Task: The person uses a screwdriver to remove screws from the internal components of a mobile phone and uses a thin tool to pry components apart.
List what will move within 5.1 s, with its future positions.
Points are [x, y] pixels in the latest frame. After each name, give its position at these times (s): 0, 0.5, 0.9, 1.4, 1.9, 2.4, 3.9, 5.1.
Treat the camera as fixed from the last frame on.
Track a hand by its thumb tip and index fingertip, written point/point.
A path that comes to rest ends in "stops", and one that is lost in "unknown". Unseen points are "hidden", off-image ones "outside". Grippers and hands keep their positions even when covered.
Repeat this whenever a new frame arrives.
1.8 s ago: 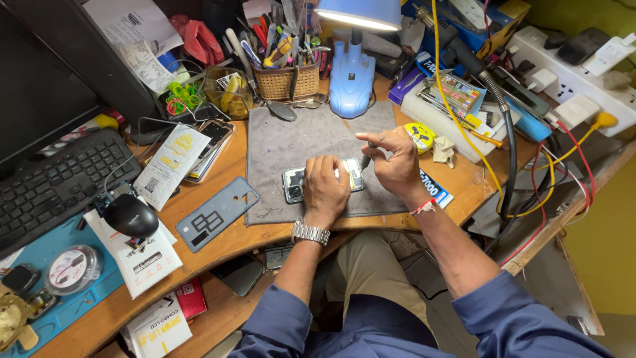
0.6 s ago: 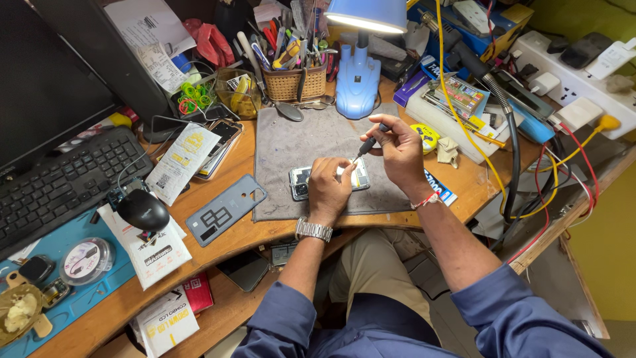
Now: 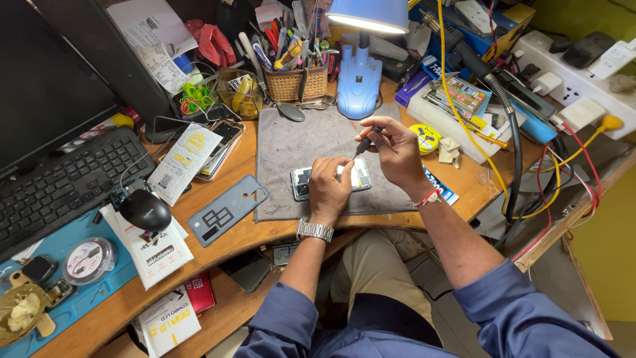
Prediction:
black precision screwdriver: [365, 144] [363, 148] [359, 156] [361, 157] [364, 158] [365, 158] [360, 158] [357, 157]
left hand: [352, 164]/[349, 163] [352, 165]/[350, 165] [355, 169]/[354, 168] [358, 171]/[355, 167] [367, 182]/[357, 169] [368, 184]/[357, 170] [359, 198]/[357, 177] [270, 129]/[267, 127]
right hand: [370, 132]/[363, 125] [365, 136]/[358, 130] [360, 146]/[355, 141] [360, 148]/[355, 143] [370, 146]/[361, 144] [368, 145]/[362, 143] [355, 149]/[351, 134] [355, 152]/[344, 138]

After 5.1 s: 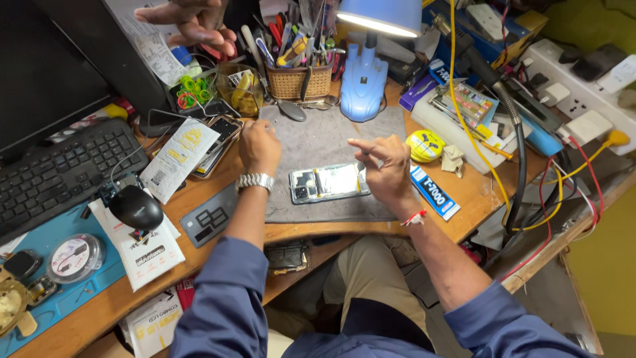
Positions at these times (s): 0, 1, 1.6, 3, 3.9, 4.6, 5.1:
black precision screwdriver: [362, 162] [367, 148] [304, 156] [295, 155] [295, 156] [291, 161] [294, 156]
left hand: [272, 128]/[269, 125] [309, 149]/[302, 156] [286, 184]/[281, 185] [309, 186]/[292, 172] [300, 180]/[289, 171] [287, 174]/[284, 174] [307, 179]/[291, 171]
right hand: [359, 157]/[350, 143] [372, 136]/[372, 121] [311, 144]/[309, 128] [297, 146]/[289, 142] [296, 145]/[289, 140] [289, 154]/[285, 148] [293, 148]/[286, 143]

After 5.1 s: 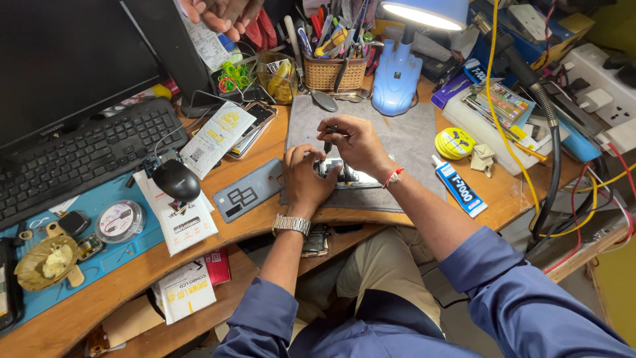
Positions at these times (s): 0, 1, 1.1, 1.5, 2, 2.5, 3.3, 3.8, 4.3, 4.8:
left hand: [338, 167]/[323, 159] [334, 163]/[319, 149] [327, 156]/[314, 144] [347, 202]/[333, 177] [339, 202]/[335, 178] stops
right hand: [327, 136]/[322, 130] [333, 144]/[313, 131] [326, 140]/[321, 125] [328, 138]/[319, 119] [326, 133]/[316, 115] [326, 135]/[314, 118] [321, 135]/[325, 123] [325, 134]/[317, 122] [333, 133]/[325, 114] [322, 139]/[319, 123]

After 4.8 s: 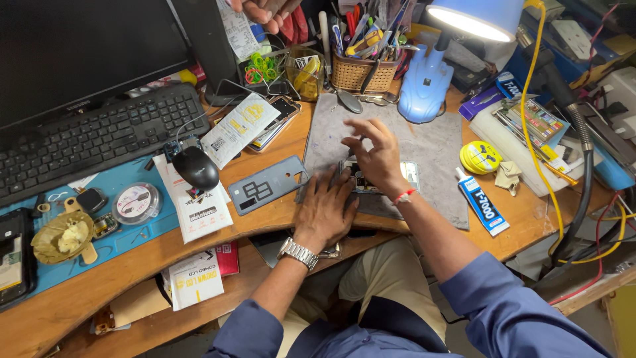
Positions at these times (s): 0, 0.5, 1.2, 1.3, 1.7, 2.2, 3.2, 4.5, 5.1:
black precision screwdriver: [353, 148] [354, 148] [350, 147] [350, 146] [347, 146] [348, 145] [350, 145] [431, 171] [385, 172]
left hand: [357, 201]/[352, 180] [359, 201]/[352, 179] [359, 201]/[352, 178] [356, 201]/[350, 179] [356, 201]/[350, 180] [356, 201]/[350, 180] [355, 199]/[351, 179] [359, 123]/[356, 125] [362, 184]/[358, 181]
right hand: [346, 140]/[345, 123] [353, 143]/[352, 120] [350, 141]/[337, 118] [344, 140]/[342, 120] [345, 137]/[334, 116] [346, 136]/[336, 116] [351, 138]/[342, 118] [440, 165]/[448, 150] [393, 165]/[397, 149]

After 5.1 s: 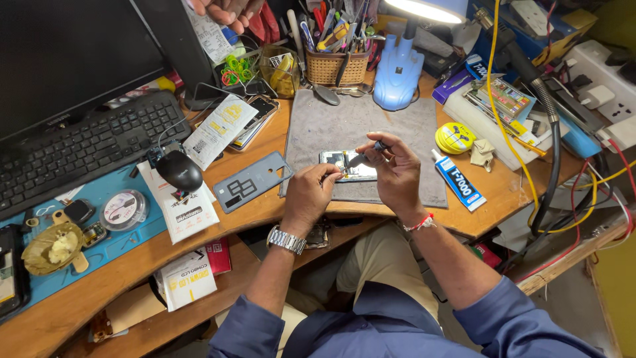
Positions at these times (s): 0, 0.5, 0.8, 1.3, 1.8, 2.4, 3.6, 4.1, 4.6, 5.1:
black precision screwdriver: [360, 159] [348, 164] [346, 164] [345, 164] [346, 160] [346, 157] [343, 161] [345, 159] [357, 131] [346, 138]
left hand: [340, 174]/[336, 171] [341, 173]/[338, 172] [353, 193]/[340, 175] [354, 192]/[338, 172] [312, 134]/[304, 125] [313, 102]/[310, 104] [318, 137]/[316, 138] [319, 137]/[317, 139] [333, 147]/[329, 149] [338, 151]/[331, 153]
right hand: [367, 152]/[369, 137] [355, 156]/[346, 148] [353, 155]/[343, 149] [350, 157]/[338, 148] [343, 151]/[342, 135] [349, 155]/[337, 132] [345, 155]/[331, 139] [344, 150]/[335, 137] [361, 120]/[359, 105] [351, 127]/[346, 114]

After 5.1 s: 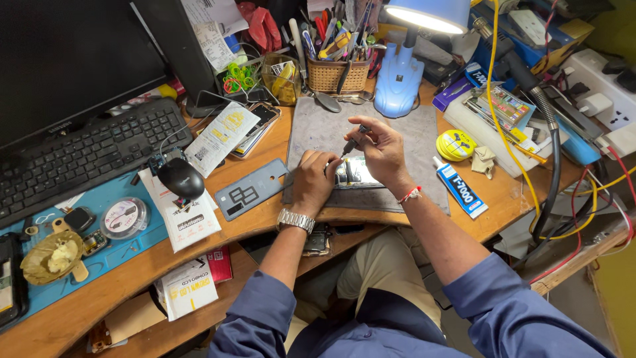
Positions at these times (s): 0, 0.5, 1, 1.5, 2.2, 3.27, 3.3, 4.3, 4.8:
left hand: [343, 158]/[335, 160] [341, 157]/[336, 160] [354, 176]/[340, 157] [357, 178]/[339, 154] [314, 153]/[309, 143] [320, 147]/[316, 150] [321, 147]/[316, 150] [315, 144]/[315, 150] [315, 138]/[313, 141]
right hand: [355, 135]/[351, 121] [351, 136]/[346, 124] [353, 134]/[343, 130] [351, 133]/[341, 126] [347, 131]/[335, 113] [345, 133]/[340, 115] [345, 133]/[340, 114] [350, 131]/[338, 113] [347, 133]/[339, 119]

